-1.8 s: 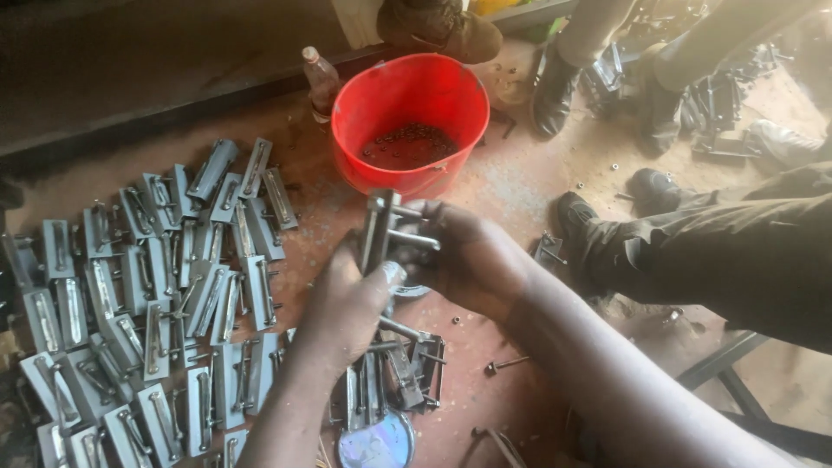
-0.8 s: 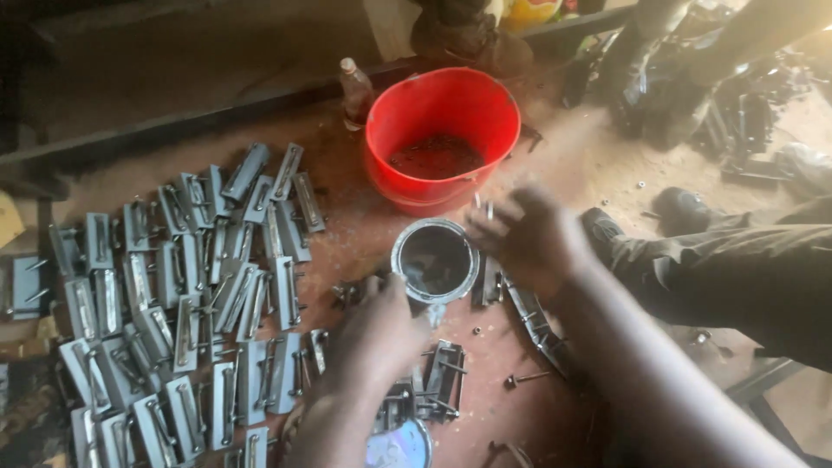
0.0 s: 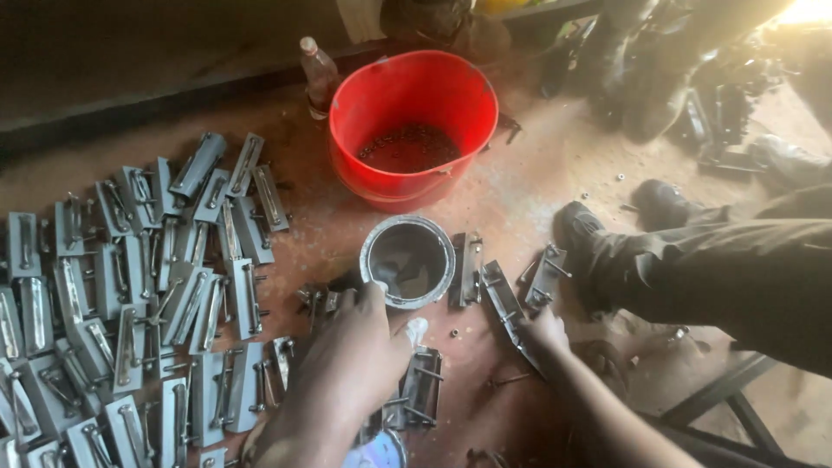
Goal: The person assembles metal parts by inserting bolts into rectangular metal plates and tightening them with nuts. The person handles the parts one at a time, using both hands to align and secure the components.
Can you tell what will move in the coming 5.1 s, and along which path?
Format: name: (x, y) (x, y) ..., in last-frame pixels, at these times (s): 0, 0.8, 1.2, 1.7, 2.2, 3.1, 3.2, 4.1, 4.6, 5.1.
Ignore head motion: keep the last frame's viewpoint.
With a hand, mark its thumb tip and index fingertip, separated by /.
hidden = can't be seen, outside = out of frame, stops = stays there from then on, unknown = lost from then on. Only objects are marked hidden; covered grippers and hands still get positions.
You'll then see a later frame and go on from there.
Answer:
metal bar with bolted plate: (510, 312) (520, 267) (378, 310) (350, 286) (325, 282) (322, 280) (326, 278) (330, 277) stops
left hand: (421, 322)/(380, 295) (431, 303)/(402, 282) (397, 213)/(416, 248) (375, 221)/(333, 246) (350, 214)/(306, 239) (343, 213)/(300, 235) (348, 213)/(301, 236) (343, 212)/(300, 233) (343, 213)/(305, 230) (351, 215)/(306, 231)
right hand: (515, 314)/(526, 313) (506, 289)/(509, 281) (411, 306)/(416, 281) (406, 291)/(410, 286) (391, 290)/(402, 283) (388, 301)/(391, 274) (397, 290)/(396, 287) (400, 294)/(398, 290) (395, 286)/(396, 281) (402, 292)/(395, 297)

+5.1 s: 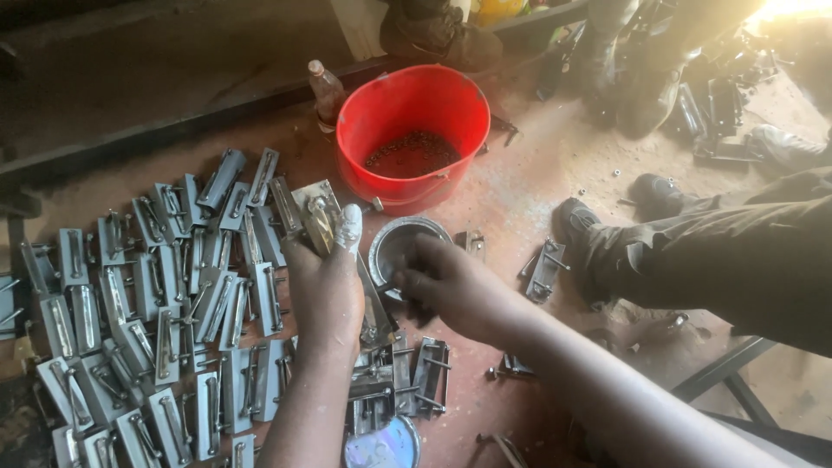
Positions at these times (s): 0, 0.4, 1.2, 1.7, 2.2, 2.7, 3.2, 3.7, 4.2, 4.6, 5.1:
metal bar with bolted plate: (342, 255) (347, 257) (376, 258) (379, 259) (380, 257) (381, 267) (382, 267) (393, 262) (392, 261) (401, 260) (400, 260)
left hand: (354, 205)/(319, 223) (371, 210)/(333, 225) (407, 226)/(355, 228) (406, 234)/(361, 230) (403, 239)/(360, 234) (374, 209)/(388, 241) (358, 196)/(396, 230) (399, 217)/(400, 251) (393, 218)/(398, 251) (404, 216)/(407, 248) (405, 211)/(407, 249)
right hand: (402, 272)/(397, 278) (412, 231)/(415, 252) (414, 235)/(417, 217) (413, 232)/(412, 232) (428, 233)/(419, 238) (434, 220)/(425, 231) (424, 218)/(419, 241) (418, 234)/(415, 216) (414, 230)/(416, 214) (427, 210)/(425, 230) (423, 219)/(423, 223)

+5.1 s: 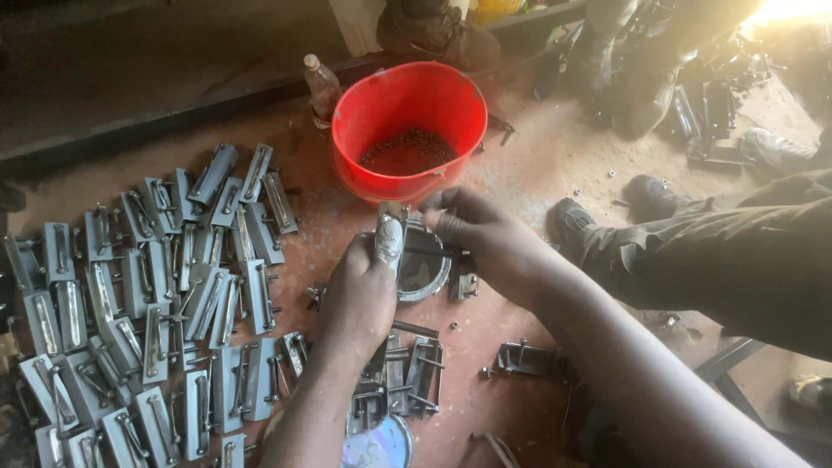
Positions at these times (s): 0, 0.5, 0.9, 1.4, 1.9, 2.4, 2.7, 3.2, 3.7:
left hand: (399, 210)/(401, 250) (396, 212)/(395, 249) (398, 208)/(401, 250) (395, 211)/(398, 248) (395, 212)/(399, 254) (397, 211)/(403, 256) (397, 212)/(402, 250) (413, 228)/(396, 249) (416, 279)/(379, 258)
right hand: (417, 219)/(418, 223) (421, 229)/(423, 220) (416, 204)/(412, 216) (424, 219)/(419, 219) (427, 219)/(420, 217) (427, 221)/(416, 224) (424, 220)/(415, 222) (429, 199)/(429, 224) (419, 229)/(423, 248)

